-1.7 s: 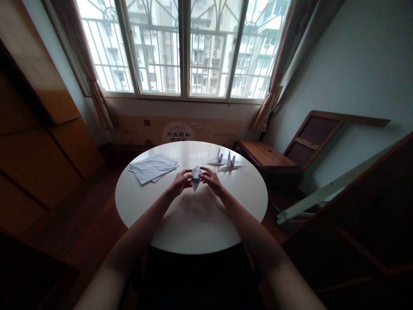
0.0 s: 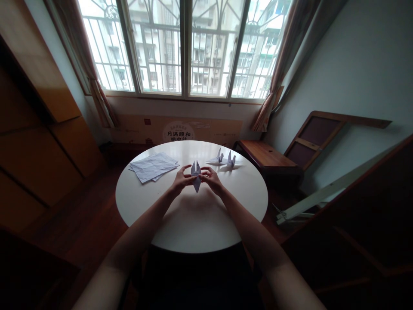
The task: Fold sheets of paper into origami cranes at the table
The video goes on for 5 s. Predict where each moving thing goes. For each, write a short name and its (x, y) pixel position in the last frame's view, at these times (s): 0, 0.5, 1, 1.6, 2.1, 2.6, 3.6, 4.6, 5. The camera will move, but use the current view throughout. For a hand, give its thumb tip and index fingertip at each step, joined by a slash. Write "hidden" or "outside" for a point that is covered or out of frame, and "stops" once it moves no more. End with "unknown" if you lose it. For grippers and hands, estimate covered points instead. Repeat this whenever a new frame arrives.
left hand: (199, 177)/(192, 166) (198, 176)/(196, 175) stops
right hand: (199, 176)/(200, 171) (200, 175)/(202, 168) (198, 177)/(199, 168) (199, 176)/(198, 169) (196, 178)/(198, 181) (198, 176)/(198, 179) (197, 179)/(200, 185) (198, 175)/(203, 184) (199, 175)/(202, 183)

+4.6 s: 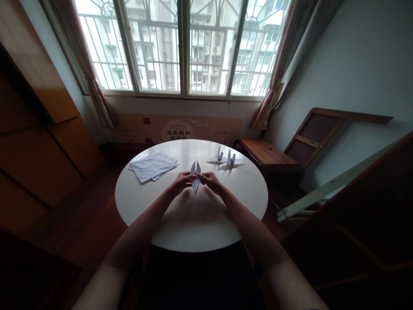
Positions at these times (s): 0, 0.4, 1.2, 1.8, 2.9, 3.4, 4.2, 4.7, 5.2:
pale lavender origami crane: (196, 179) (197, 177) (193, 184) (191, 187) stops
right hand: (198, 174)/(202, 183) (199, 174)/(202, 181) (195, 181)/(199, 187) (200, 171)/(198, 174) (196, 177)/(200, 177) (197, 175)/(198, 175) (198, 175)/(199, 171) (196, 176)/(197, 176) (197, 174)/(198, 176)

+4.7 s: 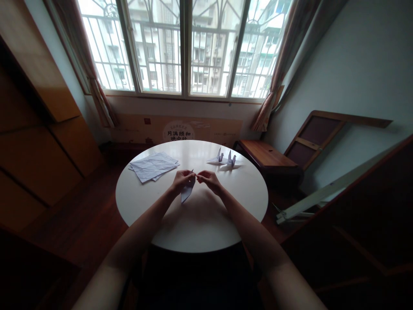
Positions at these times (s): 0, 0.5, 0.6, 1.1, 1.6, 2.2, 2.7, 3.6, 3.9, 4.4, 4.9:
pale lavender origami crane: (188, 189) (189, 188) (190, 188) (188, 190) (188, 190) (192, 185) (196, 180) (201, 174) stops
right hand: (197, 177)/(197, 177) (198, 175)/(199, 177) (198, 175)/(199, 177) (197, 177)/(198, 178) (198, 177)/(200, 179) (200, 173)/(202, 175) (204, 169)/(205, 172) (205, 167)/(202, 174) (202, 171)/(202, 170) (205, 168)/(205, 170) (206, 167)/(206, 169)

